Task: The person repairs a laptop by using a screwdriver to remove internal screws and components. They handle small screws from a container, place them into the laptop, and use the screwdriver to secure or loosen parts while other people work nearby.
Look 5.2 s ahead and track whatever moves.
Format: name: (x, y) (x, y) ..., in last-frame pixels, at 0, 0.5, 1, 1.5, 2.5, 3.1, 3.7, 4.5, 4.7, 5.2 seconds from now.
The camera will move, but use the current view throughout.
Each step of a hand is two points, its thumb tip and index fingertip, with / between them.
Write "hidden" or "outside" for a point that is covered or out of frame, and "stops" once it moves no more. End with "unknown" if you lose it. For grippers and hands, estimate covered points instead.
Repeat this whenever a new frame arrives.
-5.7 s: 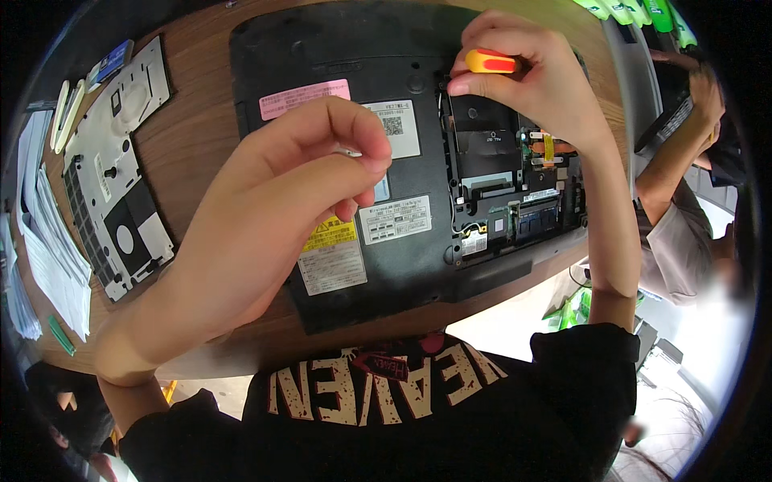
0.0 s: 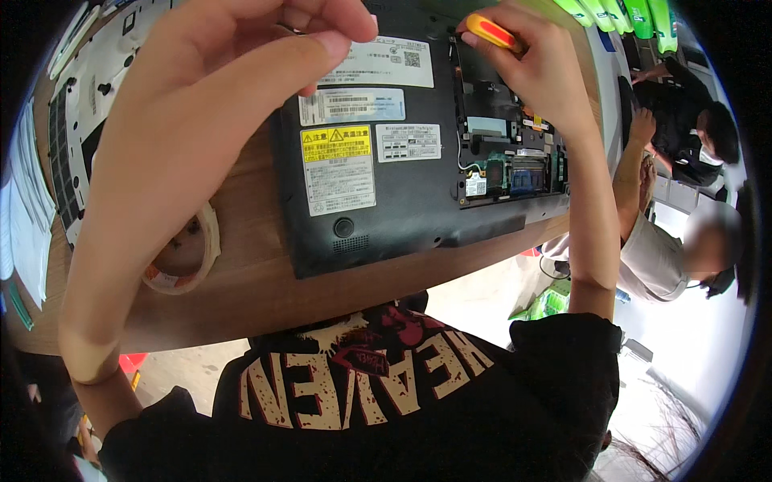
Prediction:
yellow and red screwdriver: (502, 37) (514, 28) (498, 29) (489, 36) (457, 31) (457, 29) (472, 25) (491, 21) (484, 27) (471, 31)
left hand: (316, 47)/(337, 44) (447, 162)/(482, 101) (439, 185)/(471, 113) (443, 181)/(474, 109) (447, 169)/(471, 104) (455, 161)/(463, 107) (451, 161)/(475, 105) (451, 163)/(474, 104) (450, 163)/(471, 105) (459, 165)/(467, 107)
right hand: (481, 41)/(477, 27) (479, 29)/(479, 20) (477, 42)/(460, 26) (479, 44)/(456, 31) (480, 36)/(478, 35) (480, 37)/(474, 36) (457, 29)/(472, 26) (471, 36)/(481, 31) (467, 36)/(462, 24) (475, 39)/(477, 37)

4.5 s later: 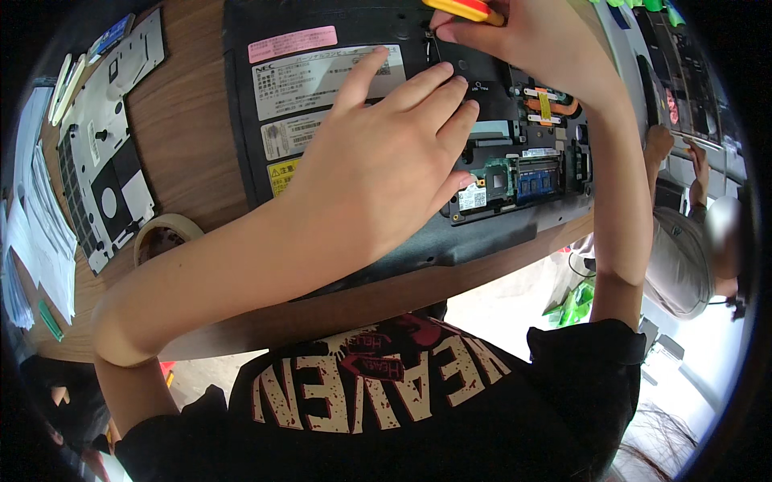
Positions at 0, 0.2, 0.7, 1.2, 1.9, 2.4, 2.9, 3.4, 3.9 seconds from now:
yellow and red screwdriver: (480, 12) (471, 20) (457, 27) (425, 30) (527, 107) (493, 320) (606, 256) (625, 182) (613, 163)
small black screw: hidden hidden hidden hidden hidden (440, 359) (450, 184) (433, 19) (411, 20)
left hand: (450, 174)/(470, 108) (449, 174)/(467, 109) (459, 175)/(463, 111) (461, 179)/(463, 113) (398, 204)/(431, 155) (427, 366)/(438, 358) (327, 176)/(332, 174) (416, 26)/(424, 13) (402, 39)/(406, 7)
right hand: (459, 32)/(471, 25) (454, 34)/(447, 20) (463, 36)/(464, 33) (461, 24)/(464, 21) (487, 141)/(498, 129) (444, 365)/(450, 348) (639, 251)/(604, 243) (682, 203)/(628, 160) (679, 170)/(622, 160)

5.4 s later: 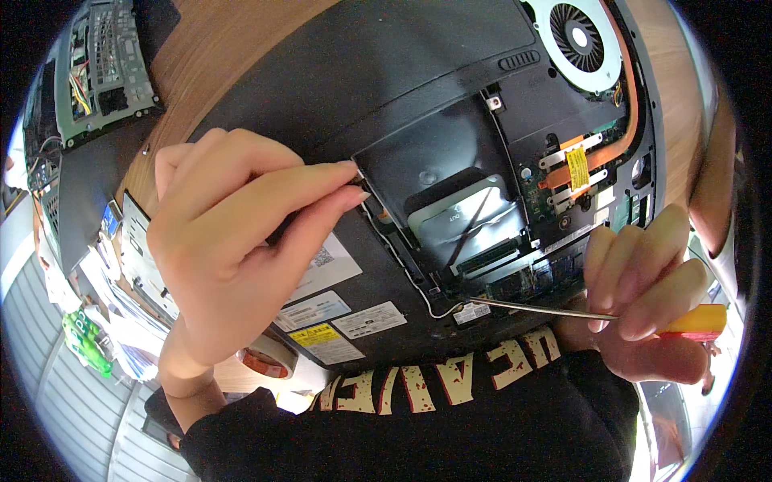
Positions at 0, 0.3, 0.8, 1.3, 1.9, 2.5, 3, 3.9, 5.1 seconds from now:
yellow and red screwdriver: (627, 319) (627, 322) (624, 321) (622, 317) (655, 203) (593, 162) (587, 158) (587, 136) (599, 152)
left hand: (323, 202)/(326, 174) (319, 204)/(318, 173) (320, 202)/(317, 174) (322, 202)/(320, 174) (309, 185)/(320, 160) (330, 187)/(329, 174) (332, 186)/(332, 172) (338, 179)/(339, 171) (331, 179)/(339, 176)
right hand: (690, 399)/(631, 335) (669, 422)/(615, 348) (683, 408)/(622, 344) (674, 411)/(618, 339) (665, 227)/(679, 170) (602, 156)/(624, 146) (607, 159)/(622, 142) (608, 141)/(614, 114) (625, 152)/(632, 137)

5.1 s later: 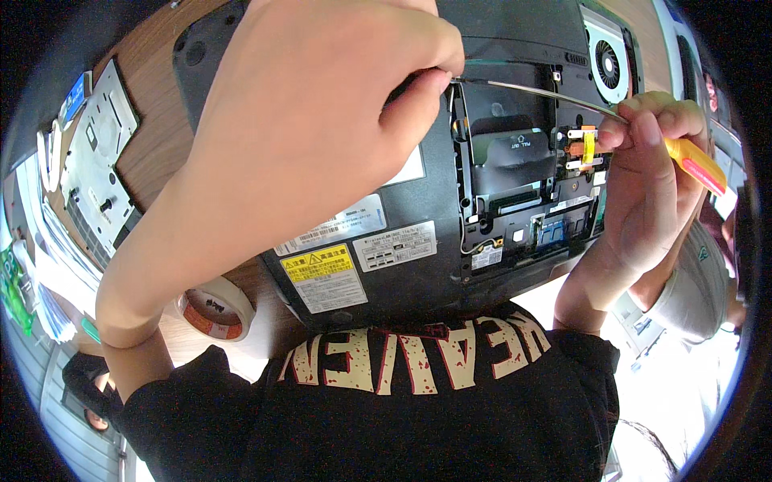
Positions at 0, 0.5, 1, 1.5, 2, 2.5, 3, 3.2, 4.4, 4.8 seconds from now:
yellow and red screwdriver: (632, 125) (636, 130) (645, 148) (644, 150) (628, 182) (632, 190) (629, 183) (626, 181) (626, 184) (630, 180)
left hand: (422, 76)/(439, 74) (417, 74)/(441, 73) (380, 75)/(425, 79) (382, 72)/(427, 81) (392, 65)/(429, 73) (401, 51)/(434, 65) (422, 53)/(441, 56) (426, 59)/(444, 59) (423, 60)/(436, 40) (417, 30)/(445, 49)
right hand: (647, 130)/(654, 120) (651, 137)/(660, 129) (656, 151)/(670, 146) (656, 157)/(673, 157) (635, 194)/(662, 199) (646, 206)/(669, 218) (643, 204)/(668, 207) (640, 202)/(667, 207) (642, 200)/(663, 210) (648, 196)/(671, 209)

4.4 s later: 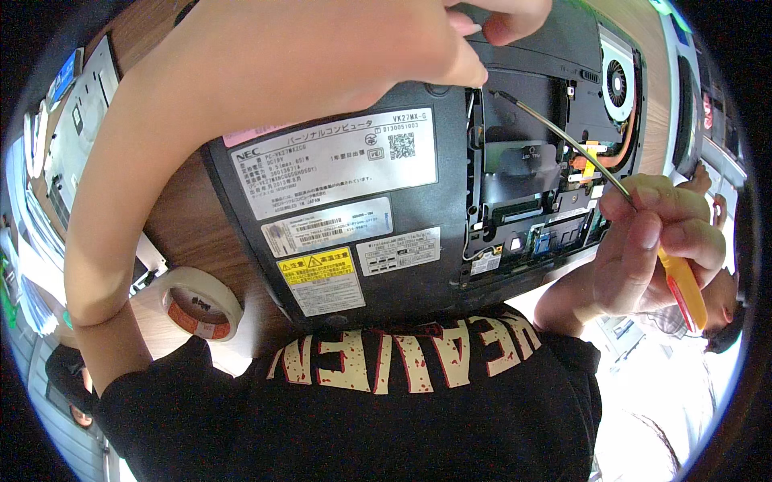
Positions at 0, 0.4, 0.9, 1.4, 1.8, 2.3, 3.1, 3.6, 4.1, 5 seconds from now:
yellow and red screwdriver: (632, 205) (637, 201) (638, 233) (634, 222) (640, 214) (636, 218) (632, 213) (632, 218) (630, 219) (617, 173)
metal drive caddy with black flap: (522, 142) (522, 142) (522, 142) (482, 101) (509, 120) (532, 149) (542, 156) (540, 157) (539, 160) (515, 145)
left hand: (444, 61)/(462, 43) (446, 30)/(473, 54) (460, 144)/(466, 117) (429, 145)/(424, 106) (437, 155)/(453, 117) (455, 181)/(493, 149) (467, 191)/(506, 164) (467, 191)/(505, 166) (469, 195)/(507, 171) (454, 176)/(469, 129)
right hand: (646, 221)/(664, 232) (653, 219)/(671, 232) (653, 249)/(669, 261) (637, 222)/(650, 232) (645, 212)/(656, 219) (638, 213)/(652, 219) (635, 209)/(650, 220) (638, 218)/(651, 225) (636, 219)/(649, 226) (600, 157)/(626, 160)

